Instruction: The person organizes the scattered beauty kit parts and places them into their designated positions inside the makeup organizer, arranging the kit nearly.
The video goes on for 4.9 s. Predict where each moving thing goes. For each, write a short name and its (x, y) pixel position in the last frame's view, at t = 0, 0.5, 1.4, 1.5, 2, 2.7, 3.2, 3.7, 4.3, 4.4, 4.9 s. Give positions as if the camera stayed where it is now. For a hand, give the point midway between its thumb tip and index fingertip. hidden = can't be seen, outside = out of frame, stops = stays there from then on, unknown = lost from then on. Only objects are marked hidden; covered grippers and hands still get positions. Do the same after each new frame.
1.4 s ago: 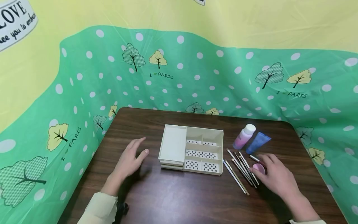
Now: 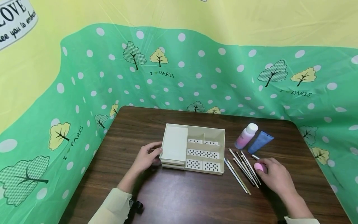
pink makeup sponge: (260, 167) (258, 164) (240, 157) (239, 157) (226, 155) (206, 160) (198, 163) (193, 163) stops
right hand: (265, 167) (263, 164) (245, 157) (243, 157) (229, 156) (209, 160) (202, 162) (198, 163) (196, 163) (197, 163) (203, 162)

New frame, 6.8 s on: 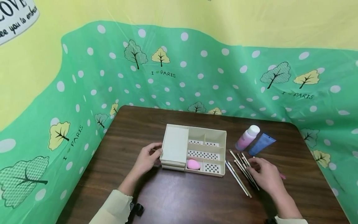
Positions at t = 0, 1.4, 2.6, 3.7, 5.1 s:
white-handled makeup brush: (249, 166) (252, 168) (248, 164) (226, 152) (189, 147)
right hand: (254, 166) (258, 167) (254, 159) (232, 148) (195, 141)

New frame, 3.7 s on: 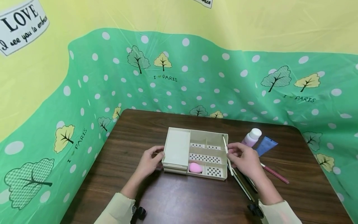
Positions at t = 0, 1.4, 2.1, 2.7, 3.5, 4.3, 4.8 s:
white-handled makeup brush: (228, 155) (191, 150) (186, 149) stops
right hand: (234, 151) (196, 144) (195, 143) (196, 143) (221, 147) (246, 159) (253, 165)

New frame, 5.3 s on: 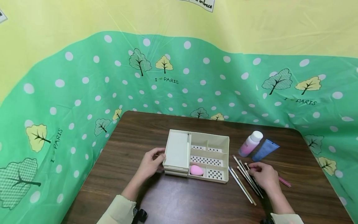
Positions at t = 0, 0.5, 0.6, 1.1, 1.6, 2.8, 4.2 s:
black-handled makeup brush: (254, 178) (254, 176) (254, 176) (247, 169) (237, 160) (203, 150) (169, 150)
right hand: (256, 170) (257, 167) (257, 166) (253, 160) (242, 150) (208, 140) (193, 138)

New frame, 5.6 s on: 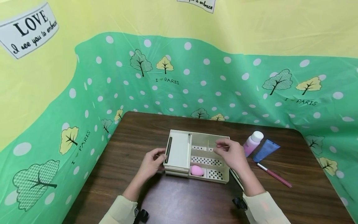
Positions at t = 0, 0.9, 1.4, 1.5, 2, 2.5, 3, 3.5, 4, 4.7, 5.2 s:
white-handled makeup brush: (251, 179) (251, 179) (251, 179) (251, 179) (251, 179) (252, 177) (252, 174) (246, 167) (235, 162) (224, 156) (210, 154)
right hand: (221, 146) (242, 159) (252, 167) (253, 168) (254, 169) (254, 168) (255, 165) (249, 158) (240, 153) (231, 146) (216, 143)

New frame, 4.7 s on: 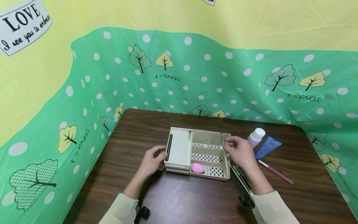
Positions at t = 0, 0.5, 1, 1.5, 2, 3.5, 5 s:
white-handled makeup brush: (225, 154) (211, 152) (198, 150) (191, 146) (187, 146) (184, 147) (184, 147)
right hand: (232, 144) (217, 141) (205, 139) (198, 135) (195, 135) (189, 143) (235, 151)

